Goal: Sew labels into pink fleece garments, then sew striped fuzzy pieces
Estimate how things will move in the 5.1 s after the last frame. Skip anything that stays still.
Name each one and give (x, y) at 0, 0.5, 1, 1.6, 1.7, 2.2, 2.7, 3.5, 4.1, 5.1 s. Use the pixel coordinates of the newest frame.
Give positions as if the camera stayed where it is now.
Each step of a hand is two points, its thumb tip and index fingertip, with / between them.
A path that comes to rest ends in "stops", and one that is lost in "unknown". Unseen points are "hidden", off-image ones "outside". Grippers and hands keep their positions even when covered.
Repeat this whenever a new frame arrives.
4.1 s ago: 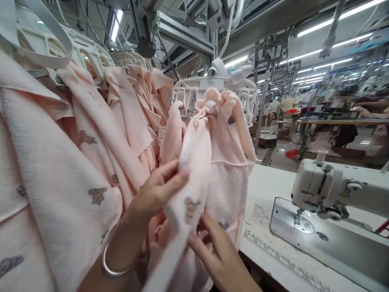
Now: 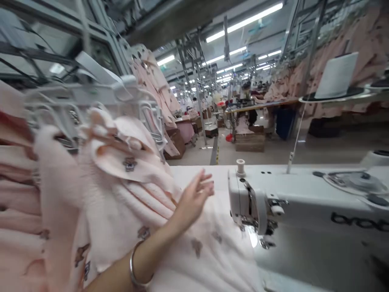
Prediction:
pink fleece garment: hidden hidden (160, 218) (160, 218) (160, 218) (160, 218) (163, 214) (171, 215) stops
small white label: hidden hidden (242, 271) (246, 269) (247, 271) (248, 270) (240, 228) (246, 253) stops
left hand: (210, 188)/(207, 172) (165, 139)/(168, 138) (237, 280)/outside (246, 263)/(239, 263) (249, 266)/(240, 263) (248, 264)/(239, 265) (234, 233)/(233, 235) (244, 246)/(239, 252) stops

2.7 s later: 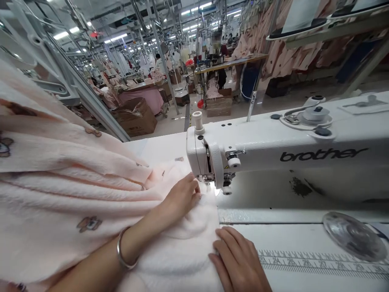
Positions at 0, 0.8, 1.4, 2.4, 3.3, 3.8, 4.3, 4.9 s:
pink fleece garment: (119, 199) (129, 196) (131, 197) (130, 196) (125, 199) (126, 196) (127, 197) (126, 191)
small white label: (204, 188) (209, 207) (210, 207) (210, 207) (209, 207) hidden hidden hidden
left hand: (199, 194)/(199, 195) (208, 202)/(204, 208) (207, 203)/(205, 207) (207, 203)/(204, 208) (200, 222)/(205, 210) (201, 245)/(210, 214) (200, 243)/(210, 213) (198, 228)/(205, 199)
right hand: (219, 249)/(212, 249) (218, 233)/(214, 212) (217, 232)/(218, 211) (218, 233)/(215, 212) (220, 232)/(214, 213) (218, 232)/(216, 211) (217, 231)/(215, 210) (212, 211)/(210, 196)

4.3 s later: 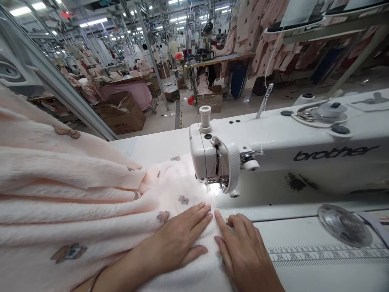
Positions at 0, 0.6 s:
left hand: (204, 250)/(213, 216) (201, 233)/(206, 201)
right hand: (221, 234)/(218, 212) (214, 213)/(211, 197)

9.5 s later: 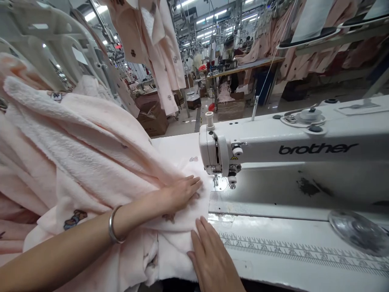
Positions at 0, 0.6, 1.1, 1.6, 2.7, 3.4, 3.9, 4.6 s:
pink fleece garment: (122, 178) hidden hidden (110, 174) (142, 177) (147, 178) stops
small white label: hidden hidden hidden (213, 202) (213, 181) (215, 194) stops
left hand: (194, 198)/(202, 186) (195, 175)/(204, 165) (117, 109)/(119, 105) (208, 205)/(205, 212) (209, 186)/(209, 188) (212, 190)/(211, 194) stops

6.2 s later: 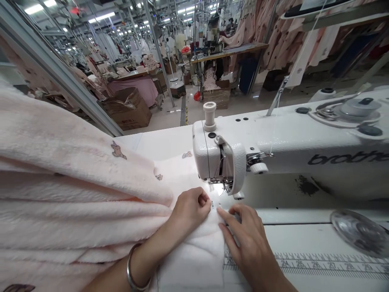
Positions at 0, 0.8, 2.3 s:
pink fleece garment: (119, 201) (119, 200) (121, 193)
left hand: (207, 202)/(207, 202) (207, 241)/(217, 212) (203, 223)/(209, 198)
right hand: (226, 223)/(220, 210) (227, 224)/(220, 211) (237, 212)/(213, 194)

